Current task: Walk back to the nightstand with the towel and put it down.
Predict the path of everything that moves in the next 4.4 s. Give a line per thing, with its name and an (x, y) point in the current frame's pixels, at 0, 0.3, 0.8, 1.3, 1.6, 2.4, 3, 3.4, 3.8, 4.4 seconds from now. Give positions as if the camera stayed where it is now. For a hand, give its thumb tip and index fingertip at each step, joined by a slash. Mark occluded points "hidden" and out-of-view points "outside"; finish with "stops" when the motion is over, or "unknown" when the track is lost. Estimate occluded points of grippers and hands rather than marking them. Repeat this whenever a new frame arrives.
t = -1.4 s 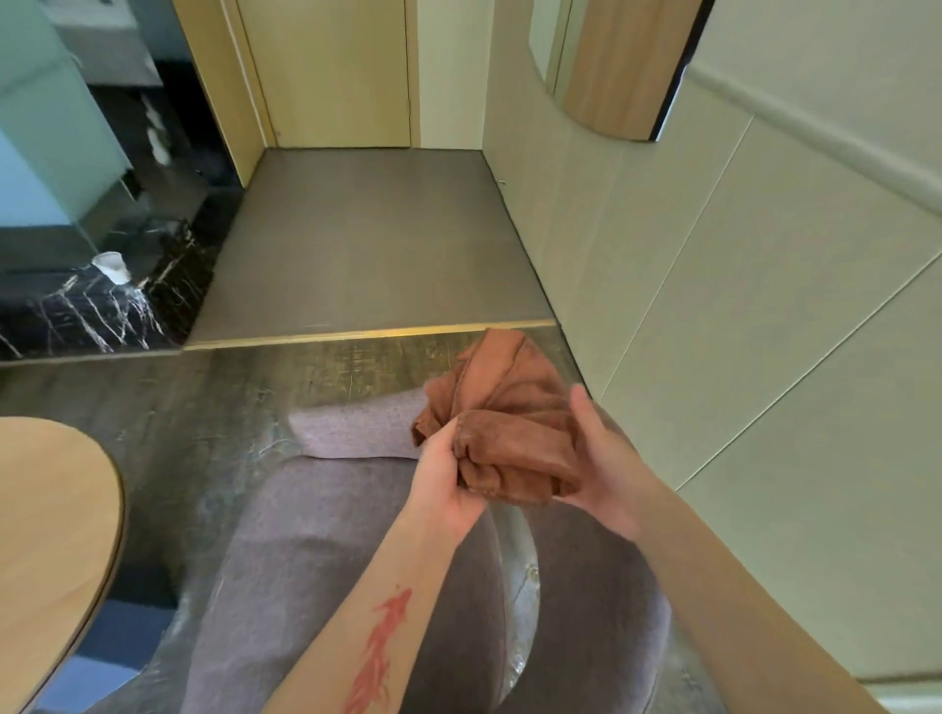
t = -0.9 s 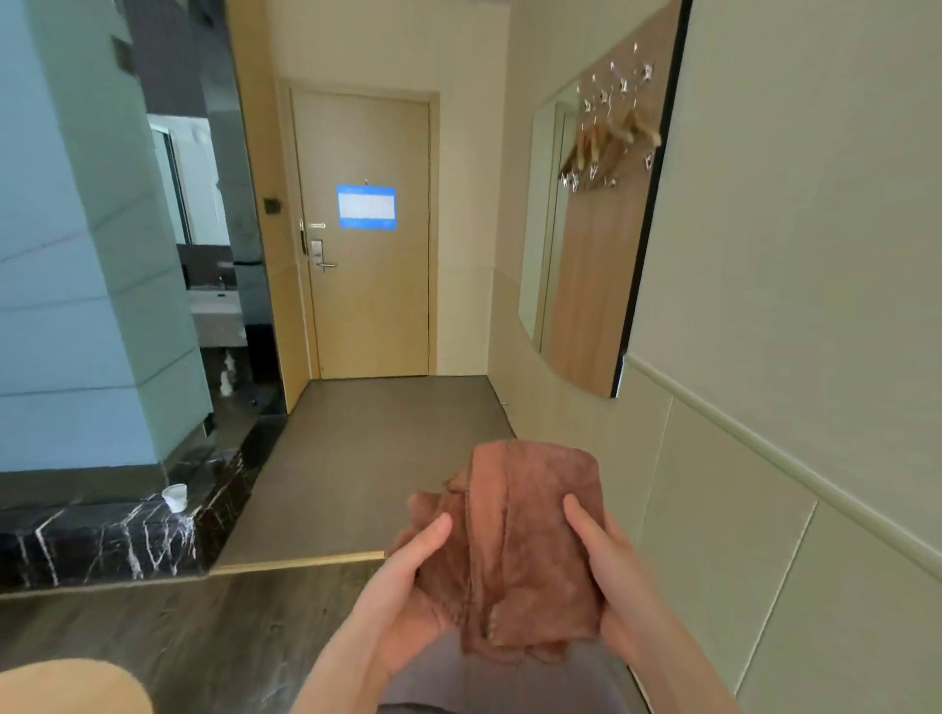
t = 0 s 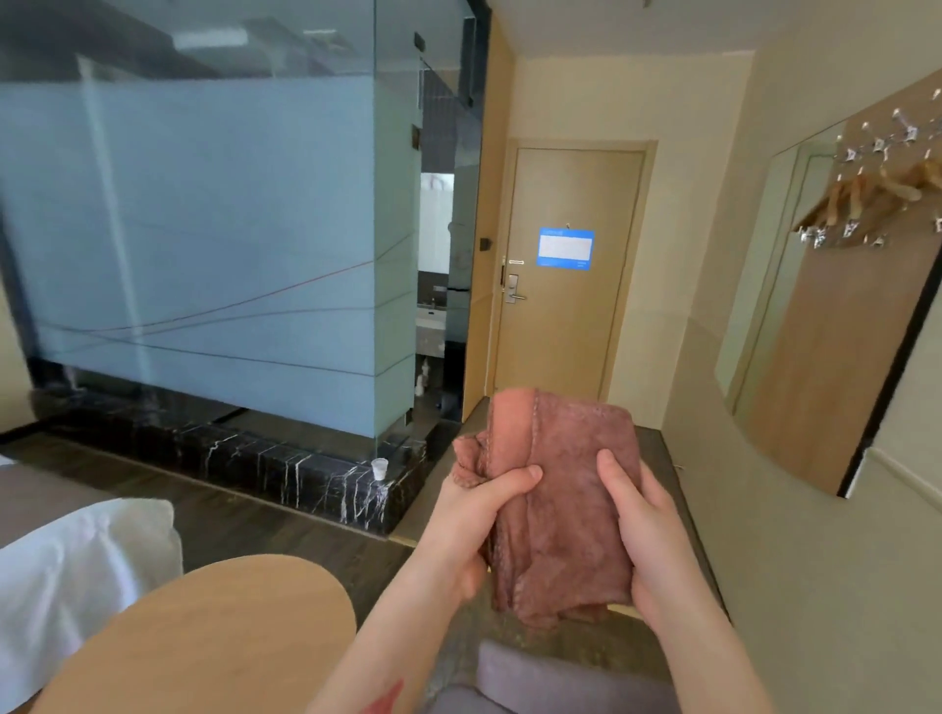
brown towel: (556, 504) (300, 498) hidden hidden hidden hidden hidden hidden hidden hidden
left hand: (546, 476)/(530, 446) (283, 471)/(274, 444) unknown
right hand: (596, 449)/(592, 444) (342, 423)/(345, 417) unknown

